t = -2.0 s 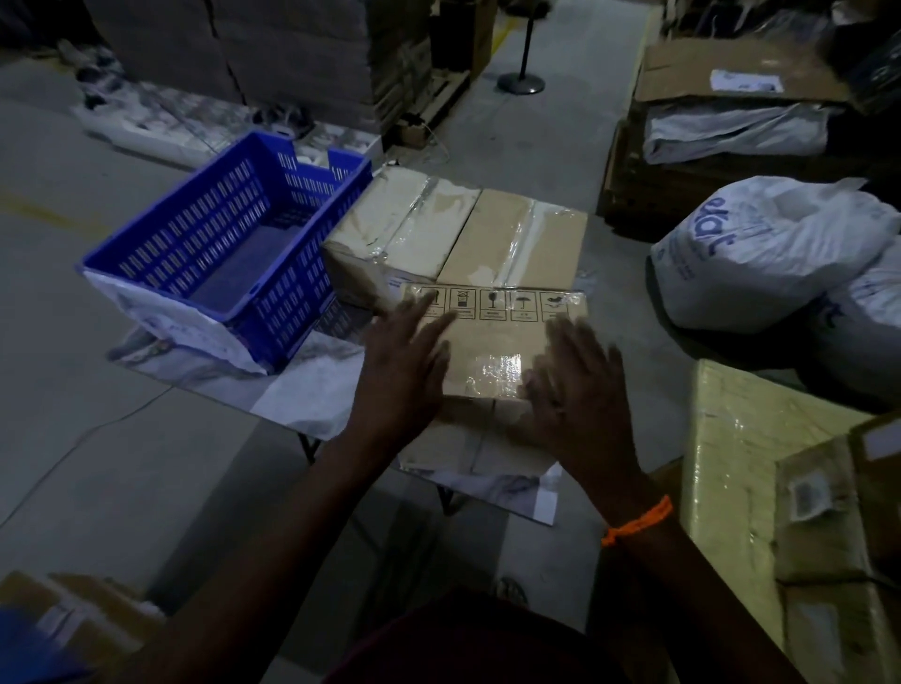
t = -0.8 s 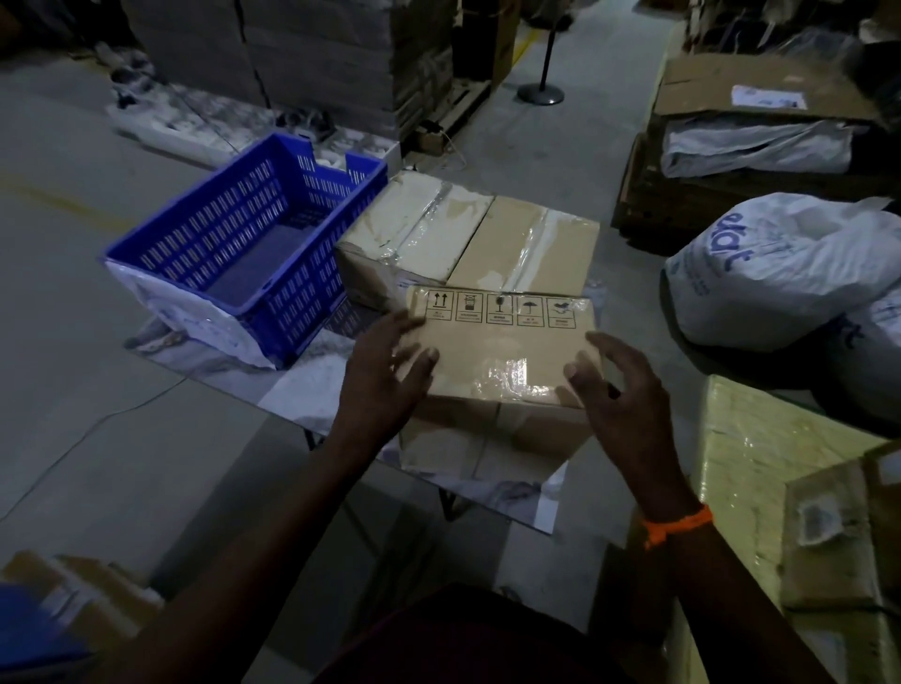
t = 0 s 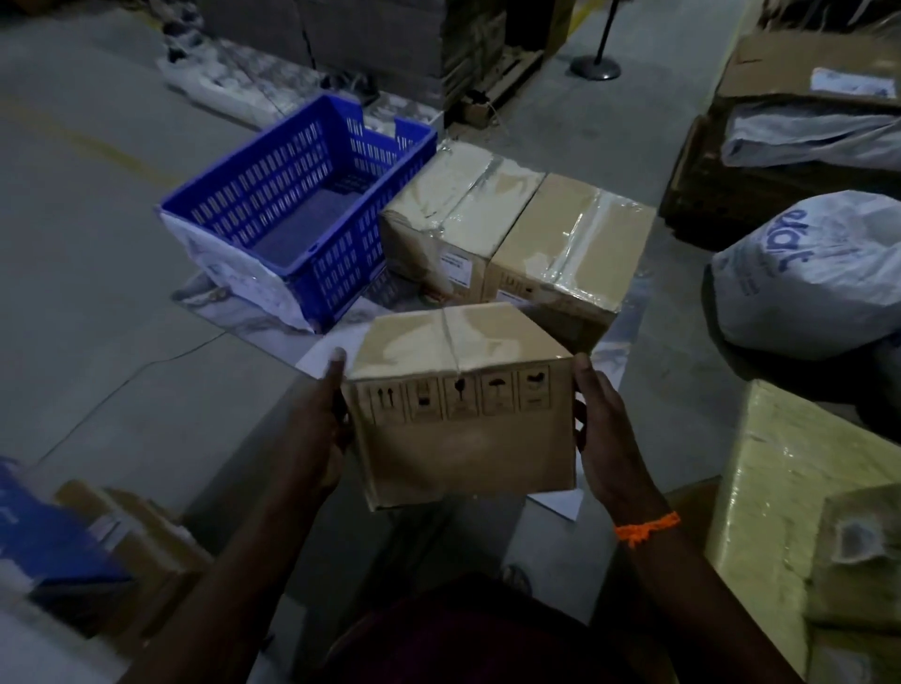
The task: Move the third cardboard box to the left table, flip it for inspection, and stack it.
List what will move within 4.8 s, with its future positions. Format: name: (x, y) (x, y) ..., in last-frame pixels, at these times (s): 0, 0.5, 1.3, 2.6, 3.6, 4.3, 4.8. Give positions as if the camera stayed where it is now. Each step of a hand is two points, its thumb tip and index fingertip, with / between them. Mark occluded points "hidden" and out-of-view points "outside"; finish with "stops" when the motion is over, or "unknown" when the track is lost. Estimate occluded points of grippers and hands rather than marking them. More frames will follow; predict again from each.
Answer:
cardboard box with torn patches and handling symbols: (462, 402) (475, 439) (479, 354) (506, 364) (503, 365) (449, 391) (440, 408)
left hand: (339, 353)/(363, 359) (406, 433)/(406, 425) (356, 318)/(383, 324) (503, 347)/(496, 308) (456, 393)/(424, 330) (390, 422)/(377, 390) (383, 442)/(363, 409)
right hand: (581, 360)/(551, 368) (558, 453)/(556, 445) (617, 345)/(588, 348) (521, 342)/(530, 308) (580, 413)/(622, 355) (537, 431)/(558, 379) (502, 445)/(512, 402)

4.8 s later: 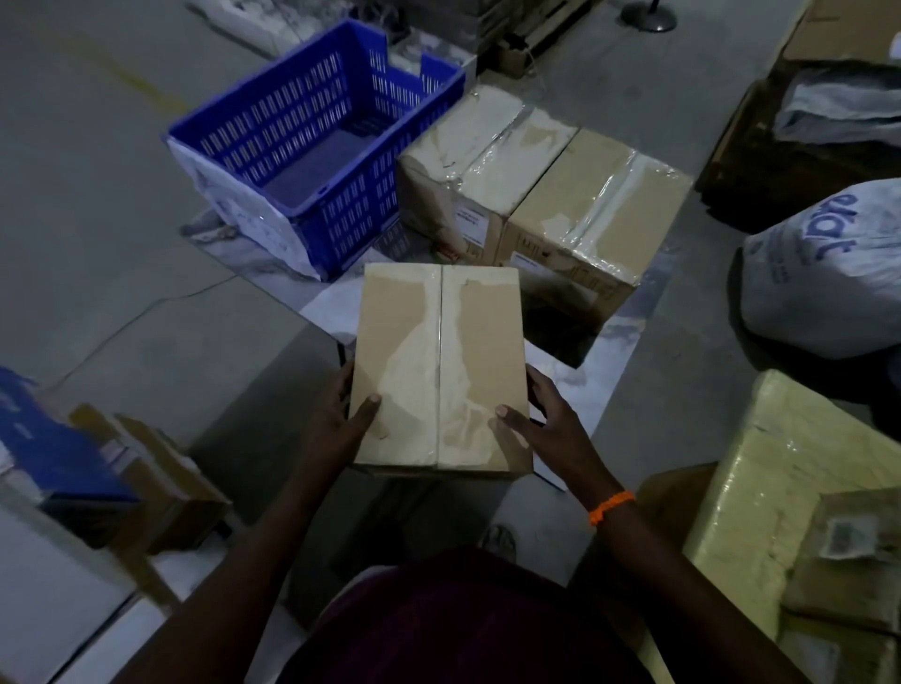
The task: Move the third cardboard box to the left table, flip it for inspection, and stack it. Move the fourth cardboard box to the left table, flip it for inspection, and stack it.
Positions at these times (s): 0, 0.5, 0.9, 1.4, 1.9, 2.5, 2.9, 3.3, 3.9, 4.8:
cardboard box with torn patches and handling symbols: (442, 368) (434, 353) (432, 251) (500, 166) (511, 132) (510, 126) (510, 129) (496, 107) stops
PICO cardboard box with barcode labels: (839, 653) (839, 653) (839, 653) (839, 653) (839, 653) (839, 653) (839, 653) (839, 653) (839, 653) outside
left hand: (378, 394)/(361, 360) (383, 400)/(360, 367) (403, 241)/(365, 193) (451, 147)/(430, 116) (418, 102)/(422, 29) (402, 99)/(405, 43) (401, 100)/(404, 45) (452, 189)/(460, 162) (706, 553)/(725, 549) outside
right hand: (498, 409)/(514, 367) (506, 434)/(525, 369) (557, 338)/(562, 293) (582, 250)/(623, 172) (523, 181)/(585, 104) (498, 185)/(549, 128) (499, 185)/(549, 129) (511, 279)/(538, 254) (759, 601)/(789, 585) outside

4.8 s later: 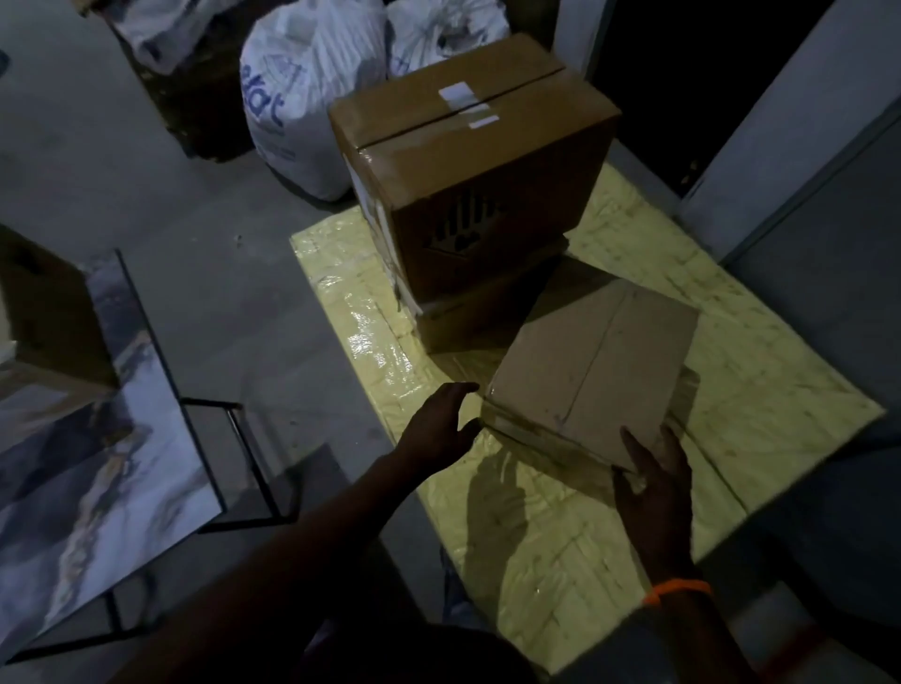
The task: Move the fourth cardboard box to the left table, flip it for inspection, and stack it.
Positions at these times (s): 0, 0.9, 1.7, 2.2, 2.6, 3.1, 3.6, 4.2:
PICO cardboard box with barcode labels: (591, 367) (485, 441) (167, 493) (160, 490) (135, 534) (128, 515) (91, 473) (88, 485)
left hand: (481, 422)/(471, 385) (342, 503)/(335, 486) outside outside outside outside outside outside
right hand: (617, 479)/(626, 433) (473, 586)/(502, 547) outside (17, 592)/outside (3, 541)/outside outside outside outside

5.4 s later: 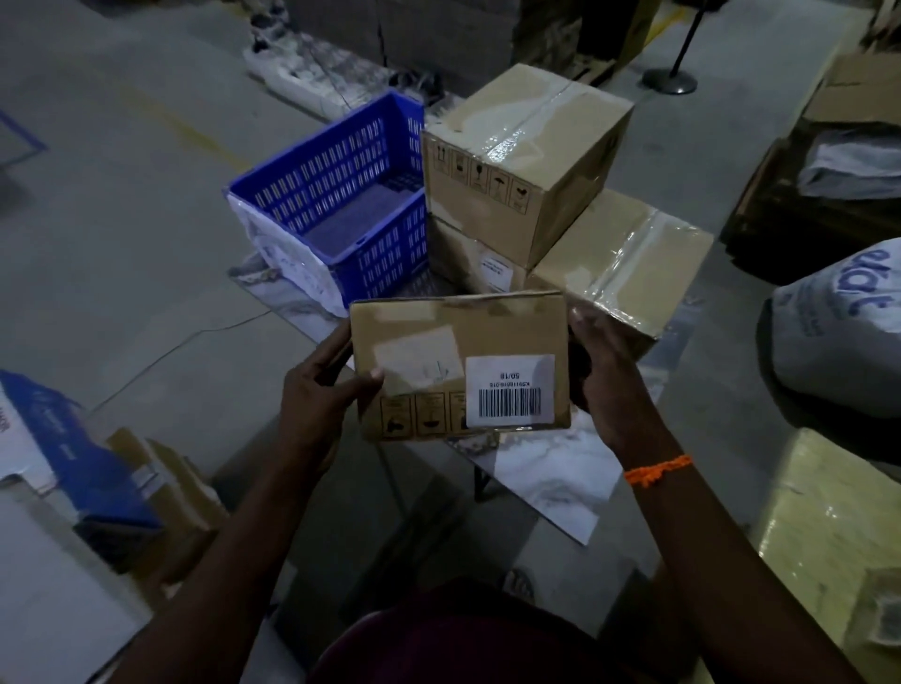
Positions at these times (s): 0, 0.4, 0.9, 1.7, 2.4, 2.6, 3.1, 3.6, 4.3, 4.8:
PICO cardboard box with barcode labels: (460, 365) (479, 384) (487, 416) (480, 422) (515, 361) (532, 363) (507, 356) (475, 351) (520, 394) (507, 385)
left hand: (380, 376)/(357, 319) (383, 442)/(393, 427) (397, 478)/(399, 471) (408, 346)/(407, 342) (414, 366)/(414, 368) (433, 356)/(432, 363) (386, 344)/(371, 331) (368, 282)/(384, 312) (430, 378)/(414, 352) (420, 325)/(414, 322)
right hand: (569, 311)/(555, 316) (573, 393)/(564, 388) (577, 474)/(574, 461) (555, 342)/(542, 351) (627, 398)/(616, 397) (647, 402)/(635, 405) (597, 383)/(591, 373) (549, 402)/(576, 392) (614, 415)/(629, 402) (609, 367)/(602, 364)

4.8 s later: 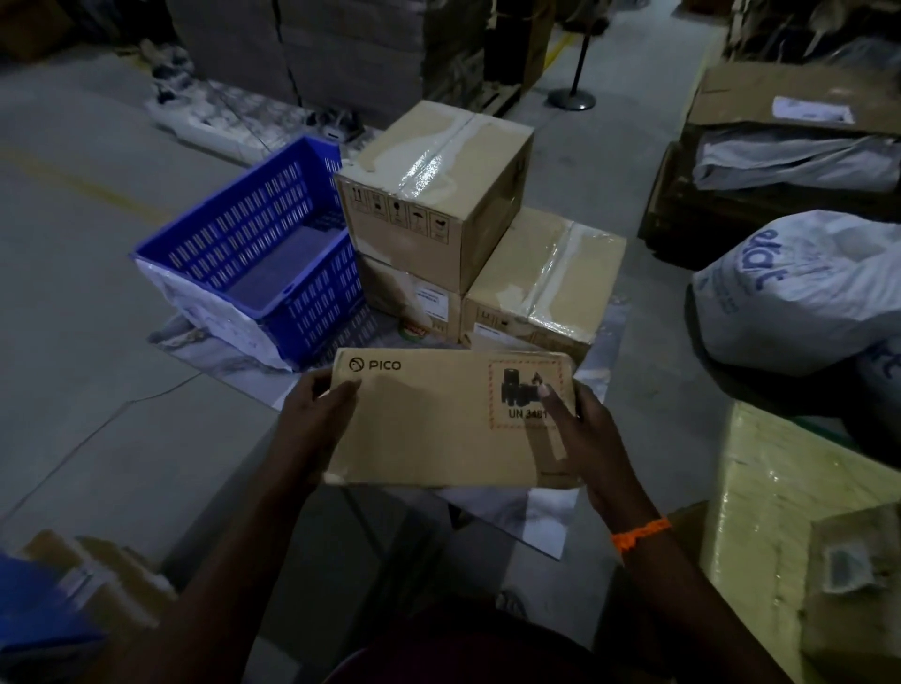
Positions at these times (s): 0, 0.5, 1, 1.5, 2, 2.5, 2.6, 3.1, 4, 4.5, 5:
PICO cardboard box with barcode labels: (452, 417) (445, 440) (450, 449) (452, 445) (487, 413) (488, 415) (490, 414) (491, 414) (488, 414) (458, 437) (486, 452)
left hand: (355, 372)/(350, 368) (347, 440)/(346, 451) (355, 426)/(352, 419) (320, 377)/(337, 385) (352, 399)/(394, 424) (480, 415)/(474, 373) (487, 411)/(477, 372) (487, 424)/(471, 379) (430, 402)/(396, 363) (320, 402)/(342, 407) (401, 487)/(378, 472)
right hand: (545, 384)/(541, 380) (543, 454)/(553, 453) (541, 429)/(551, 423) (574, 373)/(553, 384) (593, 420)/(603, 427) (495, 417)/(501, 379) (494, 410)/(496, 375) (499, 416)/(499, 381) (547, 391)/(592, 373) (588, 416)/(577, 434) (577, 497)/(593, 478)

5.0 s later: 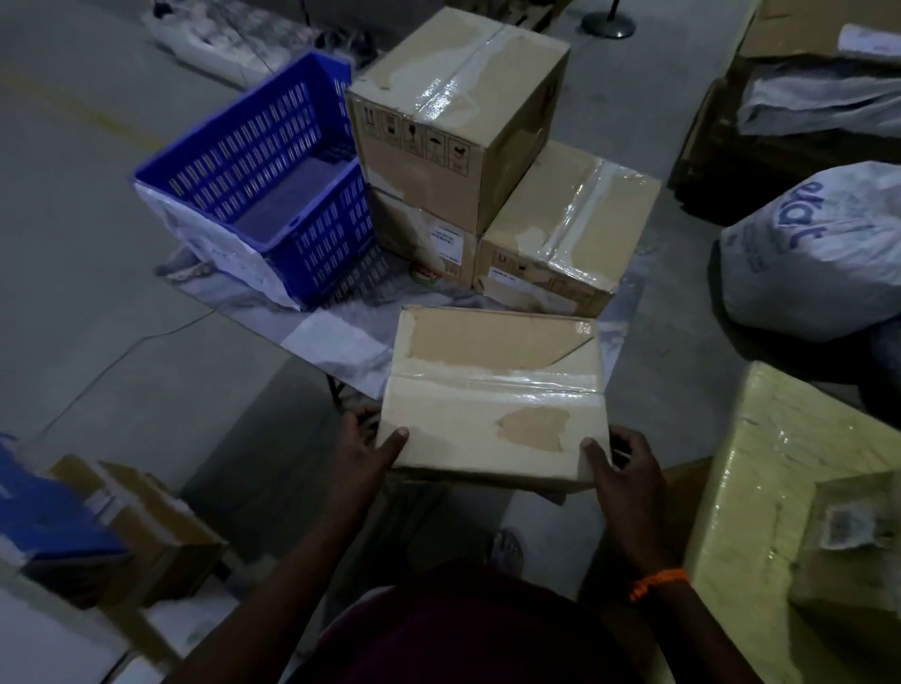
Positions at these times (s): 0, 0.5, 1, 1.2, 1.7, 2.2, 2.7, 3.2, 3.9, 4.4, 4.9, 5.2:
PICO cardboard box with barcode labels: (494, 398) (494, 397) (493, 397) (492, 395) (495, 392) (491, 401) (504, 347) stops
left hand: (408, 428)/(384, 413) (478, 381)/(470, 341) (481, 408)/(470, 364) (465, 458)/(457, 409) (469, 451)/(458, 404) (424, 334)/(409, 340) (362, 335)/(390, 341) (485, 345)/(479, 302) (496, 346)/(496, 308) (454, 344)/(440, 297) (456, 338)/(430, 287) (438, 314)/(412, 285)
right hand: (584, 446)/(602, 428) (494, 381)/(512, 345) (499, 406)/(518, 371) (516, 452)/(534, 407) (519, 444)/(533, 403) (570, 344)/(574, 363) (646, 359)/(621, 378) (532, 348)/(549, 306) (507, 341)/(513, 311) (545, 349)/(573, 314) (547, 343)/(583, 307) (587, 326)/(596, 326)

